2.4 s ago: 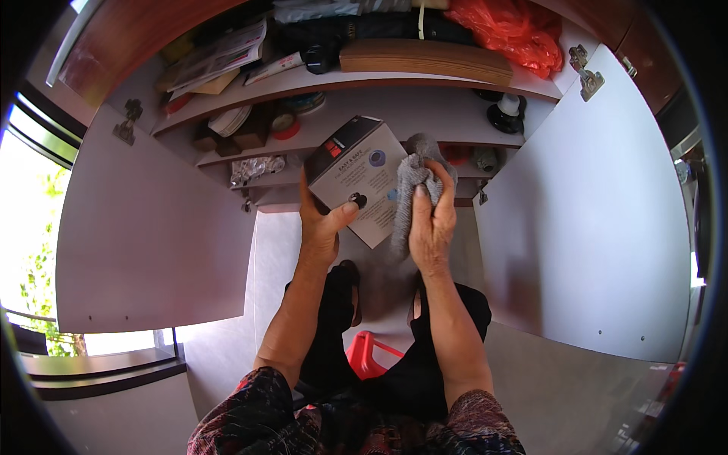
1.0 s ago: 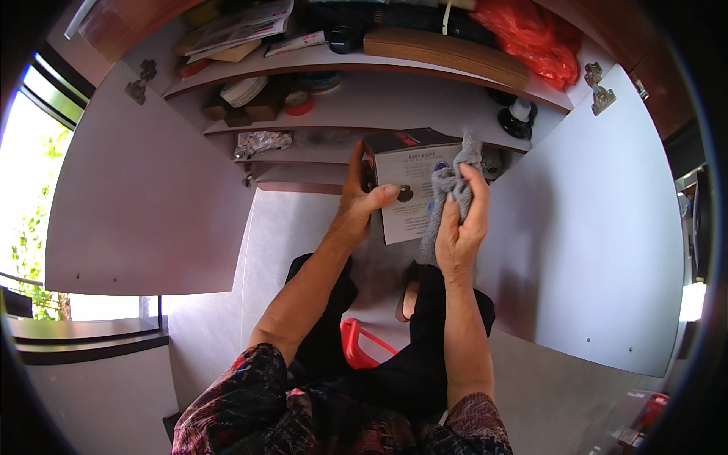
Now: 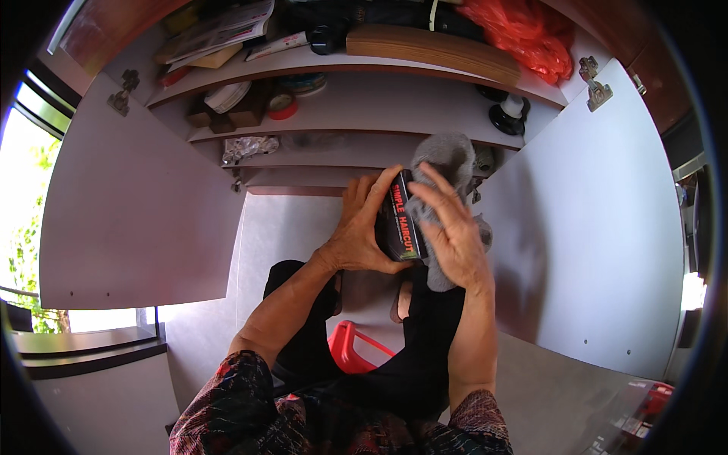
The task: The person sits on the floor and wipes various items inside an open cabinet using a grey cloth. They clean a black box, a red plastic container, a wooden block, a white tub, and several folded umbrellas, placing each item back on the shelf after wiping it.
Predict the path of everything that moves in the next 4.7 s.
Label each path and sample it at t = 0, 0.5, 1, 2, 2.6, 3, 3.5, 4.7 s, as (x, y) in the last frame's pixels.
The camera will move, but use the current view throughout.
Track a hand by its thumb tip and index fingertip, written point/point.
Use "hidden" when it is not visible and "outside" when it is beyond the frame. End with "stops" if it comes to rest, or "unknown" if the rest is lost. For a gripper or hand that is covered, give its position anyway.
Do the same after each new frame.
black Simple Haircut box: (403, 216) (415, 225) (412, 203) (412, 168) (386, 179) (398, 198) (374, 186) (399, 258)
grey cloth: (446, 182) (456, 225) (462, 216) (446, 228) (430, 222) (454, 201) (429, 227) (435, 215)
left hand: (406, 260)/(396, 166) (403, 273)/(405, 178) (395, 238)/(365, 143) (374, 174)/(348, 134) (379, 204)/(335, 134) (365, 201)/(364, 151) (338, 175)/(350, 140) (386, 283)/(394, 162)
right hand: (423, 223)/(415, 188) (447, 177)/(444, 167) (447, 197)/(450, 167) (466, 197)/(475, 177) (454, 186)/(442, 167) (452, 170)/(446, 144) (436, 219)/(446, 185) (426, 236)/(409, 204)

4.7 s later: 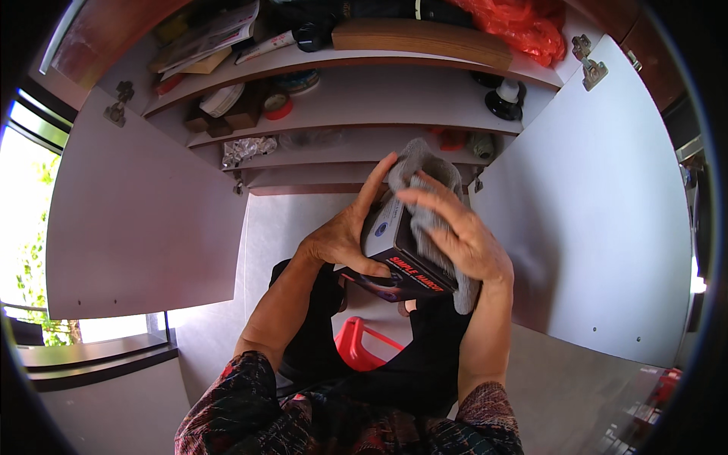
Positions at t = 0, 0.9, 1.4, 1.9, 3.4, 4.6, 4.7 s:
black Simple Haircut box: (398, 250) (374, 208) (362, 192) (373, 167) (389, 186) (368, 159) (365, 157)
grey cloth: (432, 205) (445, 227) (424, 246) (403, 261) (457, 211) (416, 172) (410, 174)
left hand: (387, 276)/(388, 154) (323, 207)/(358, 139) (298, 184)/(347, 129) (317, 168)/(337, 125) (334, 161)/(379, 161) (328, 156)/(372, 148) (331, 156)/(372, 148)
right hand: (424, 226)/(405, 195) (449, 178)/(422, 168) (393, 232)/(418, 181) (409, 213)/(401, 190) (440, 176)/(447, 158) (405, 195)/(445, 157) (390, 202)/(427, 160)

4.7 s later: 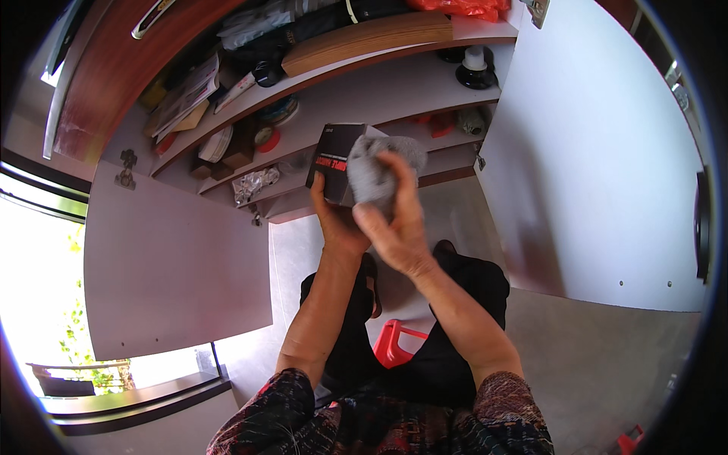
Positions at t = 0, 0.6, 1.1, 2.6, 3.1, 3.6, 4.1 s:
black Simple Haircut box: (346, 165) (360, 172) (377, 212) (359, 184) (367, 170) (358, 156) (413, 211)
grey cloth: (381, 171) (417, 171) (422, 174) (404, 242) (416, 164) (391, 195) (456, 157)
left hand: (313, 173)/(352, 155) (321, 175)/(369, 159) (331, 211)/(358, 181) (300, 186)/(334, 170) (336, 177)/(367, 165) (336, 174)/(351, 163) (390, 211)/(373, 189)
right hand: (369, 201)/(395, 152) (418, 143)/(411, 139) (419, 158)/(409, 147) (411, 188)/(394, 186) (409, 174)/(433, 145) (390, 223)/(383, 189) (447, 172)/(445, 138)

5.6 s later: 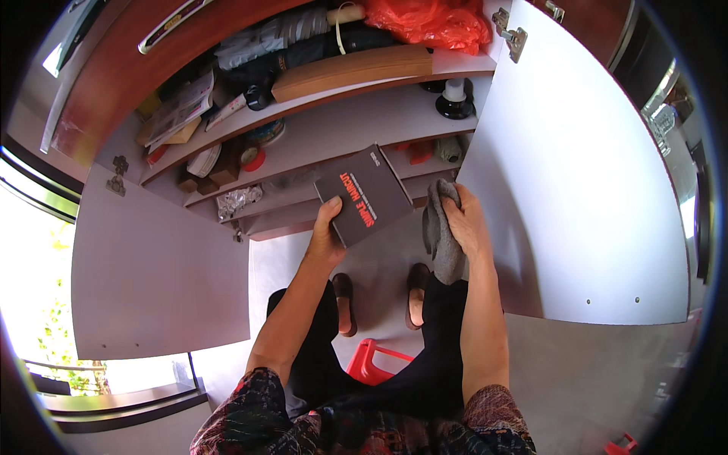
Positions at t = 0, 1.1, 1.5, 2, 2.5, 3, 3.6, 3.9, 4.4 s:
black Simple Haircut box: (364, 196) (384, 117) (390, 113) (401, 106) stops
grey cloth: (442, 230) (432, 240) (427, 243) (406, 241) (389, 254) (379, 250) (389, 253) (387, 250) (401, 234)
red plastic-wrapped container: (416, 151) (416, 151) (416, 151) (416, 151) (416, 151) (416, 151) (406, 156) (376, 163) (361, 170)
left hand: (336, 199)/(356, 188) (388, 112)/(359, 118) (396, 120)/(357, 109) (400, 119)/(369, 98) (327, 158)/(311, 141) (394, 207)/(399, 191) (404, 181)/(403, 167) (396, 190)/(384, 165) (370, 181)/(354, 158)
right hand: (446, 197)/(444, 191) (429, 211)/(428, 196) (422, 214)/(420, 199) (399, 219)/(396, 203) (373, 234)/(369, 219) (385, 251)/(382, 240) (398, 255)/(393, 244) (396, 255)/(390, 243) (408, 232)/(406, 212)

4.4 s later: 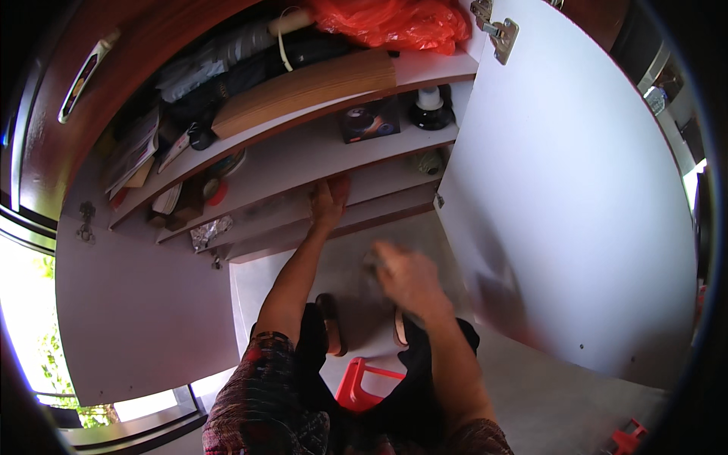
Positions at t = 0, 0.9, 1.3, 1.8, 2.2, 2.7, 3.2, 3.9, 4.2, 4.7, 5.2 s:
grey cloth: (378, 268) (423, 229) (360, 249) (364, 229) (305, 312) (351, 262) (339, 268) (358, 273) (387, 256) (364, 297) (348, 258)
red plastic-wrapped container: (336, 190) (342, 252) (336, 263) (328, 255) (294, 236) (321, 250) (320, 242) (340, 282) (338, 312) (318, 248) (321, 255)
left hand: (347, 199)/(329, 175) (362, 267)/(348, 224) (355, 269)/(353, 241) (341, 246)/(349, 226) (274, 224)/(303, 210) (305, 228)/(334, 214) (343, 259)/(338, 228) (356, 287)/(358, 262) (346, 318)/(361, 286) (329, 239)/(327, 224) (324, 237)/(341, 223)
right hand: (385, 266)/(382, 244) (426, 207)/(434, 186) (361, 242)/(354, 219) (369, 232)/(369, 201) (322, 320)/(290, 301) (356, 251)/(349, 220) (353, 282)/(327, 259) (360, 270)/(347, 248) (383, 240)/(377, 223) (361, 262)/(357, 249) (346, 253)/(349, 222)

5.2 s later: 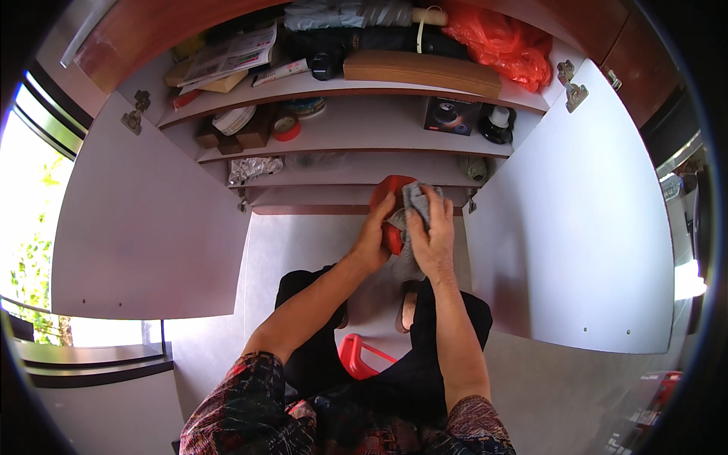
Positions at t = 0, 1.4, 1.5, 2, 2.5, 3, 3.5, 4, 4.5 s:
grey cloth: (413, 218) (428, 236) (423, 248) (409, 227) (454, 238) (416, 300) (396, 272) (412, 251) (429, 286)
red plastic-wrapped container: (391, 209) (394, 205) (403, 207) (423, 199) (418, 253) (381, 206) (424, 183) (442, 172) (457, 160)
left hand: (392, 196)/(405, 190) (391, 193)/(403, 190) (395, 197)/(406, 193) (408, 235)/(401, 207) (412, 268)/(422, 236) (389, 201)/(384, 194) (431, 187)/(414, 174) (451, 168)/(439, 157) (445, 151)/(439, 128)
right hand: (413, 214)/(423, 187) (430, 235)/(425, 207) (428, 231)/(427, 202) (414, 238)/(401, 212) (452, 224)/(448, 206) (401, 267)/(392, 252) (405, 272)/(395, 259) (416, 265)/(408, 254) (421, 261)/(414, 244)

